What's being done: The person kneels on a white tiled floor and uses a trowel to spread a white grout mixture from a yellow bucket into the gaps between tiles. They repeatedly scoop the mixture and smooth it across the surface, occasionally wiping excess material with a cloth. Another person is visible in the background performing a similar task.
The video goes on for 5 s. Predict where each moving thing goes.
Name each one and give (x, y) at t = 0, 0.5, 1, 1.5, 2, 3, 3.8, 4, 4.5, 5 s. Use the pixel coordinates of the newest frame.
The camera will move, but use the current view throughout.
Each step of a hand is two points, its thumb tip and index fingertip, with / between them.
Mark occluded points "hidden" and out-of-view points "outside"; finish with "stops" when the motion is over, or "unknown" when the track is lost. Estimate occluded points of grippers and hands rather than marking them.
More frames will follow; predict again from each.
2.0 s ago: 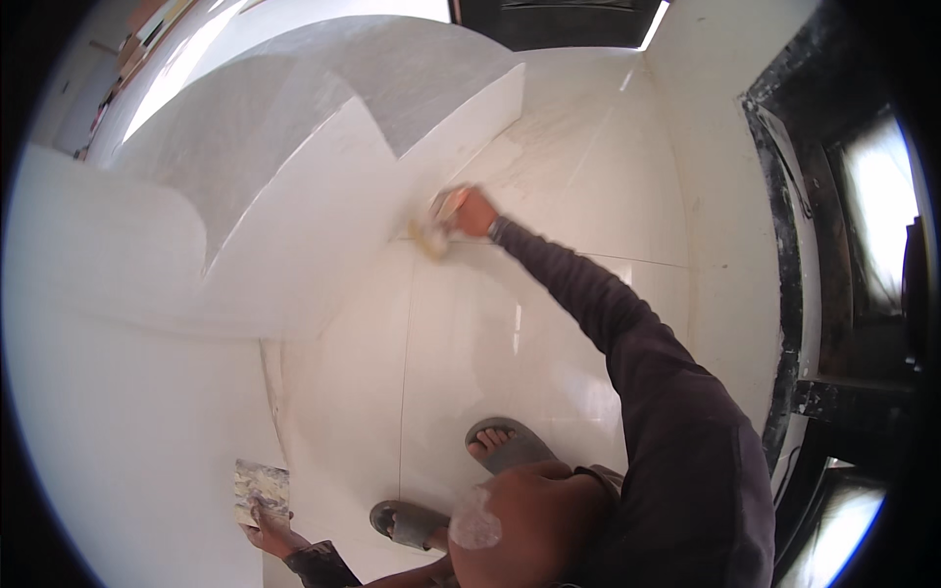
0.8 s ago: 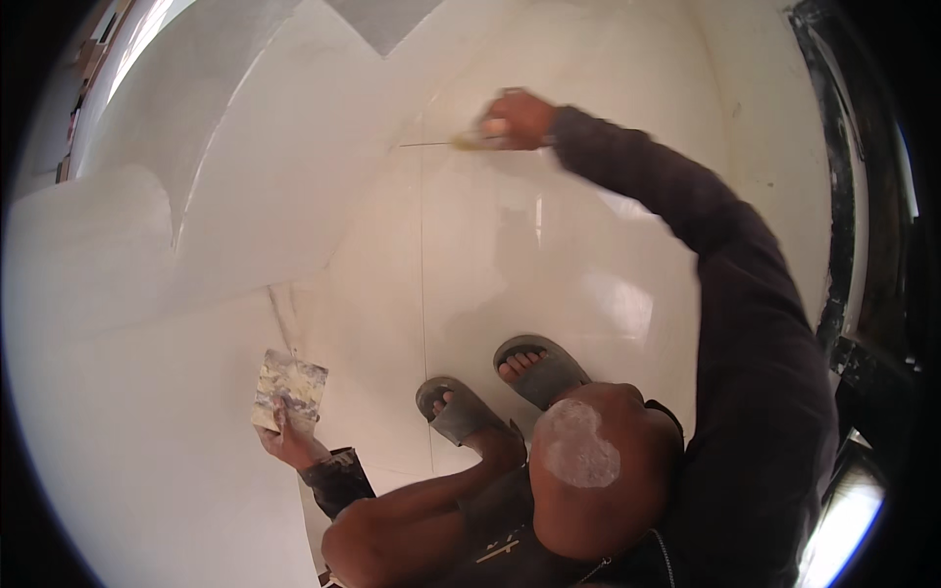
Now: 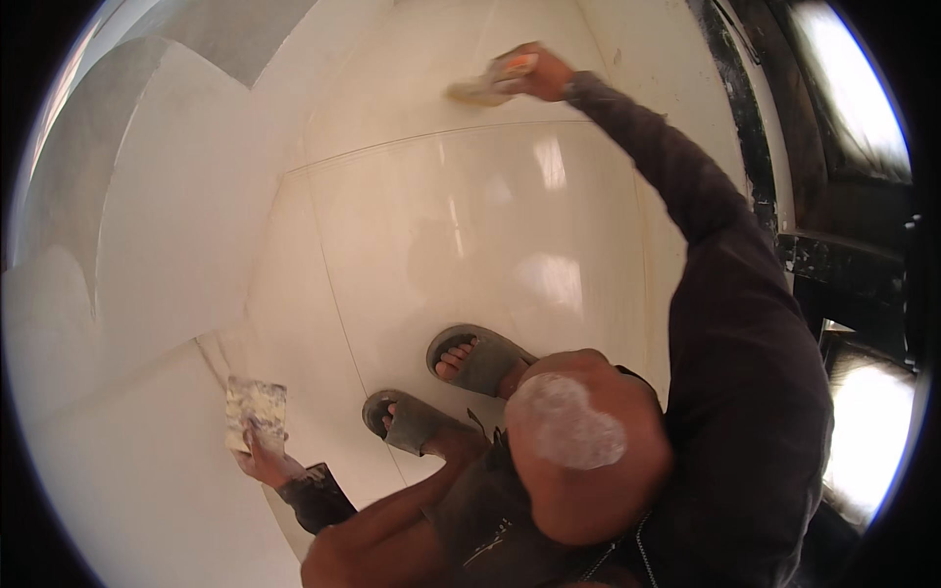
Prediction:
paintbrush with orange handle: (488, 82) (437, 131) (547, 116) (459, 106) (595, 98) (461, 195) (536, 205) (458, 269) (609, 294) (593, 456)
putty-stained metal scraper: (256, 415) (261, 415) (272, 427) (272, 428) (280, 435) (263, 434) (262, 387) (261, 363) (343, 133) (402, 30)
left hand: (246, 424)/(237, 419) (251, 425)/(241, 421) (261, 434)/(255, 433) (260, 435)/(256, 434) (268, 439)/(261, 438) (253, 439)/(246, 438) (249, 395)/(240, 391) (246, 375)/(236, 369) (320, 127)/(304, 115) (400, 13)/(397, 3)
right hand: (514, 94)/(512, 83) (452, 139)/(447, 124) (544, 122)/(541, 109) (444, 115)/(438, 99) (585, 106)/(584, 99) (477, 196)/(465, 186) (545, 221)/(535, 215) (467, 273)/(463, 268) (603, 307)/(608, 298) (593, 459)/(595, 456)

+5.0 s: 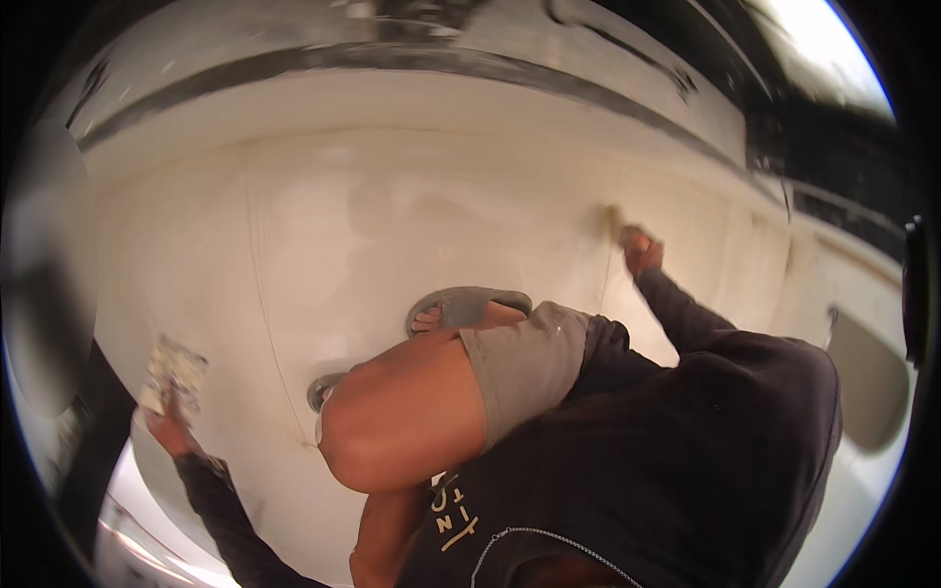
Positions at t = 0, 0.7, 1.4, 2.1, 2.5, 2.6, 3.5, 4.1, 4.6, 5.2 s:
paintbrush with orange handle: (620, 231) (611, 193) (185, 196) (130, 251) (172, 162) (176, 200) (198, 156) (327, 131) (290, 126) (518, 270)
putty-stained metal scraper: (174, 376) (155, 359) (181, 411) (178, 398) (196, 417) (198, 410) (181, 400) (174, 393) (97, 240) (141, 151)
left hand: (161, 387)/(151, 380) (154, 366)/(147, 356) (178, 418)/(175, 417) (173, 403)/(170, 404) (190, 426)/(189, 428) (194, 420)/(192, 422) (176, 405)/(172, 408) (167, 395)/(163, 397) (86, 241)/(79, 234) (128, 144)/(121, 122)
right hand: (623, 234)/(622, 228) (595, 183)/(598, 186) (200, 196)/(188, 196) (141, 258)/(142, 253) (169, 167)/(170, 170) (184, 215)/(188, 215) (187, 174)/(190, 172) (322, 125)/(325, 122) (286, 136)/(292, 128) (507, 262)/(508, 266)

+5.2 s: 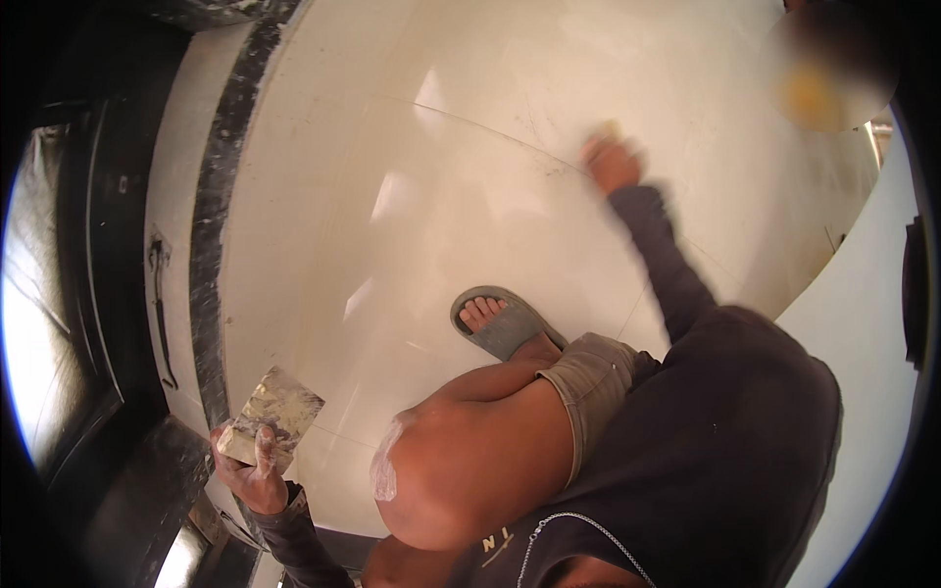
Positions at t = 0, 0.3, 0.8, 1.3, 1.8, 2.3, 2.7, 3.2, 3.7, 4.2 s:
paintbrush with orange handle: (603, 141) (469, 245) (509, 173) (684, 236) (676, 318) (677, 333) (670, 335) (670, 337) (718, 242) (585, 213)
putty-stained metal scraper: (272, 419) (258, 421) (241, 413) (260, 406) (511, 230) (617, 209) (609, 201) (615, 208) (562, 197) (358, 298)
left hand: (261, 429)/(242, 423) (245, 431)/(228, 426) (230, 419)/(216, 405) (245, 412)/(235, 400) (511, 226)/(500, 210) (624, 209)/(612, 187) (616, 197)/(604, 179) (619, 202)/(608, 186) (558, 198)/(567, 183) (348, 313)/(375, 287)
right hand: (588, 145)/(593, 146) (476, 257)/(467, 253) (535, 188)/(538, 176) (701, 248)/(700, 245) (689, 325)/(690, 317) (688, 346)/(688, 341) (681, 345)/(681, 341) (680, 348)/(680, 342) (718, 249)/(720, 242) (583, 221)/(578, 212)

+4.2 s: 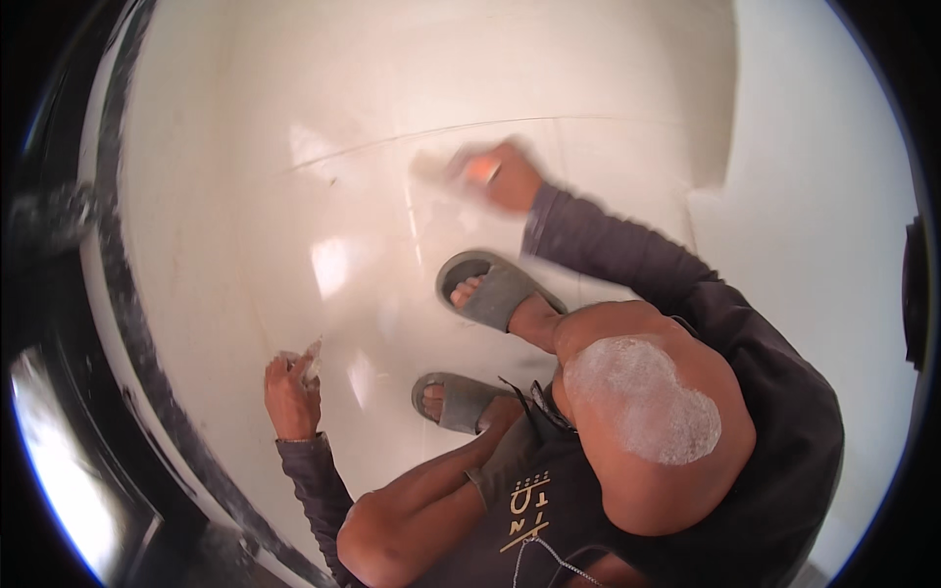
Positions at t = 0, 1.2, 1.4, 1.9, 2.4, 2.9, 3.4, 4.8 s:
paintbrush with orange handle: (453, 171) (270, 160) (260, 280) (409, 535) (427, 491) (357, 423) (440, 453) (420, 464)
putty-stained metal scraper: (304, 367) (370, 544) (393, 547) (442, 576) (398, 570) (420, 587) outside (412, 554)
left hand: (306, 384)/(311, 351) (378, 545)/(357, 541) (400, 552)/(383, 554) (442, 574)/(435, 582) (402, 576)/(393, 584) outside outside (431, 570)/(415, 582)
right hand: (456, 179)/(447, 175) (271, 180)/(272, 172) (269, 299)/(272, 290) (409, 521)/(407, 525) (440, 495)/(440, 494) (358, 434)/(360, 435) (438, 475)/(443, 477) (408, 467)/(394, 458)

